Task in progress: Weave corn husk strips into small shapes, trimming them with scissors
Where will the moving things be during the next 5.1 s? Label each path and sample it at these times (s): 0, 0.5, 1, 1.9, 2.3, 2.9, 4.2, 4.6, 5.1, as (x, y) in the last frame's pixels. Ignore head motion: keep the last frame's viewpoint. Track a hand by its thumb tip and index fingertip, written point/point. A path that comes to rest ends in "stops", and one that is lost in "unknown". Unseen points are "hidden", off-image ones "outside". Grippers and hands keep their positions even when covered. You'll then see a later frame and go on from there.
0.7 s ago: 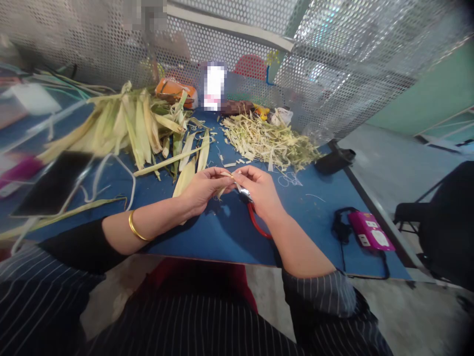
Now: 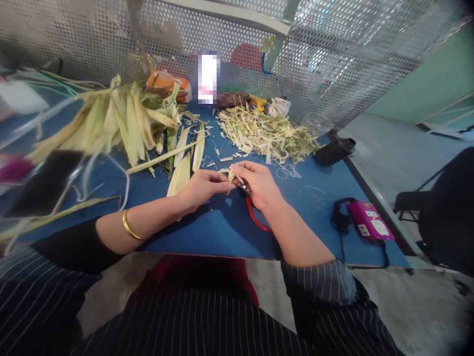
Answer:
small woven corn husk shape: (231, 176) (223, 163) (221, 162) (215, 159) (214, 161) (212, 159) (215, 161) (213, 165) (210, 160)
left hand: (236, 186)/(234, 188) (228, 166)/(224, 171) (226, 166)/(221, 172) (225, 163)/(219, 169) (226, 168)/(222, 166) (225, 165)/(221, 164) (226, 172)/(226, 169) (228, 175)/(223, 173) (223, 170)/(220, 170)
right hand: (232, 166)/(233, 172) (238, 157)/(233, 167) (224, 175)/(227, 181) (226, 172)/(227, 184) (224, 176)/(227, 182) (222, 174)/(224, 180) (224, 176)/(227, 182) (222, 178)/(227, 185) (234, 166)/(234, 170)

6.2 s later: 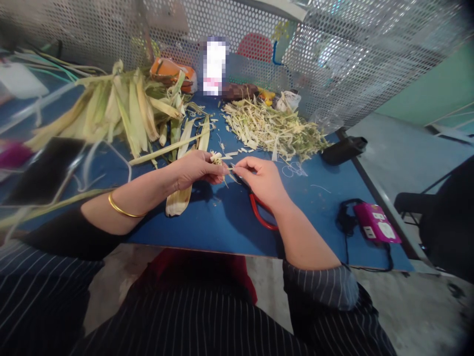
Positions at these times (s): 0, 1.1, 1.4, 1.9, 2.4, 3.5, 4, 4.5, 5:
small woven corn husk shape: (218, 160) (215, 156) (217, 158) (220, 158) (225, 167) hidden hidden hidden hidden
long narrow corn husk strip: (165, 149) (165, 149) (165, 149) (165, 149) (165, 149) (165, 149) (176, 142) (220, 153) (222, 152)
left hand: (230, 172)/(227, 171) (231, 166)/(225, 167) (232, 167)/(227, 167) (230, 160)/(225, 163) (232, 166)/(229, 167) (184, 115)/(178, 131) (171, 144)/(172, 144) (222, 149)/(219, 150) (228, 160)/(222, 160)
right hand: (235, 168)/(236, 171) (233, 165)/(232, 167) (235, 168)/(236, 175) (242, 159)/(236, 163) (228, 176)/(229, 183) (232, 177)/(236, 168) (241, 172)/(242, 164) (221, 175)/(219, 175) (221, 179)/(227, 178)

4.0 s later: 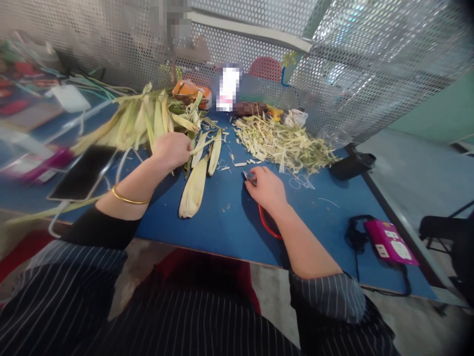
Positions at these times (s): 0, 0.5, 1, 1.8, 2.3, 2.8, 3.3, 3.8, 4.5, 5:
red and yellow handled scissors: (259, 196) (259, 196) (259, 196) (259, 196) (266, 195) (261, 186) (255, 183) (254, 198) stops
long narrow corn husk strip: (193, 151) (232, 163) (234, 162) (231, 161) (224, 155) (226, 148) (230, 154) (218, 144) (222, 143) (226, 146)
left hand: (188, 153)/(189, 153) (234, 160)/(230, 161) (238, 169)/(233, 170) (224, 158)/(224, 163) (217, 154)/(218, 159) (219, 149)/(221, 153) (223, 155)/(225, 158) (213, 147)/(214, 149) (220, 146)/(221, 142) (232, 162)/(226, 165)
right hand: (249, 181)/(250, 174) (232, 183)/(229, 182) (231, 186)/(237, 186) (259, 177)/(259, 170) (272, 210)/(269, 191) (256, 199)/(255, 189) (246, 189)/(248, 189) (256, 206)/(257, 192) (237, 163)/(237, 165) (226, 168)/(230, 171)

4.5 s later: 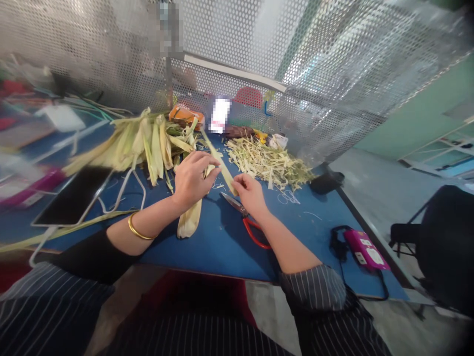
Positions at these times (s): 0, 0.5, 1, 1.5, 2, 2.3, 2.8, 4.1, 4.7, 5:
long narrow corn husk strip: (221, 166) (223, 169) (226, 172) (227, 174) (226, 175) (227, 176) (228, 175) (283, 153) (226, 177) (224, 176)
left hand: (219, 169)/(219, 165) (228, 182)/(223, 185) (229, 182)/(223, 182) (229, 186)/(225, 184) (229, 187)/(226, 184) (229, 188)/(228, 182) (229, 186)/(229, 185) (212, 181)/(208, 184) (229, 186)/(224, 186) (228, 184)/(224, 186)
right hand: (232, 182)/(232, 185) (223, 188)/(226, 190) (228, 184)/(230, 187) stops

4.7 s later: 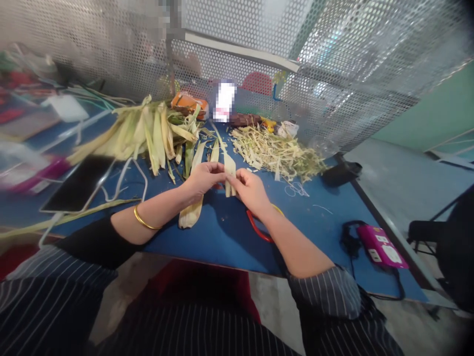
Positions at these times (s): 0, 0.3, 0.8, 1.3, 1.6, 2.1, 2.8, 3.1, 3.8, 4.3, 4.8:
long narrow corn husk strip: (229, 166) (226, 165) (218, 166) (284, 133) (261, 145) (258, 145) (254, 145) (253, 146) (254, 146) (248, 148) (240, 153)
wide pale corn husk: (191, 211) (191, 211) (191, 211) (191, 211) (180, 198) (187, 162) (171, 150) stops
tapered pale corn husk: (215, 152) (215, 152) (215, 152) (215, 152) (215, 152) (215, 152) (215, 152) (215, 152) (234, 160) (235, 161) (220, 152)
left hand: (232, 175)/(226, 175) (231, 173)/(226, 176) (230, 165)/(225, 172) (210, 158)/(201, 159) (198, 181)/(203, 170) (195, 144)/(194, 137) (206, 154)/(200, 150) (197, 158)/(194, 161) (230, 172)/(224, 172) (238, 182)/(234, 186) (231, 172)/(228, 173)
right hand: (229, 175)/(236, 184) (226, 179)/(230, 185) (224, 182)/(226, 190) (278, 151)/(273, 161) (260, 156)/(258, 167) (256, 160)/(255, 169) (253, 162)/(251, 169) (252, 163)/(250, 170) (243, 167)/(244, 171) (238, 170)/(239, 175) (237, 173)/(238, 181)

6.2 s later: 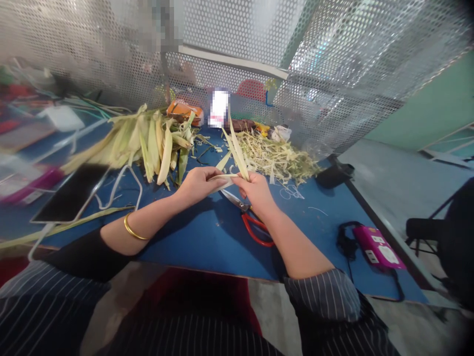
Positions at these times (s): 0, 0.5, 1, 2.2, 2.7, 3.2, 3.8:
red and yellow handled scissors: (245, 210) (245, 210) (247, 210) (257, 180) (257, 180) (258, 186) (272, 196)
long narrow corn husk strip: (238, 153) (203, 187) (207, 210) stops
tapered pale corn husk: (223, 179) (190, 142) (212, 164) (238, 155) (236, 155) (227, 165) (215, 181)
left hand: (225, 179)/(221, 184) (194, 140)/(191, 152) (214, 164)/(211, 172) (237, 153)/(234, 162) (238, 154)/(233, 164) unknown
right hand: (232, 177)/(236, 183) (218, 198)/(220, 203) (259, 223)/(257, 209) (247, 185)/(250, 179) (250, 185)/(249, 179) (254, 188)/(258, 182) (214, 170)/(226, 165)

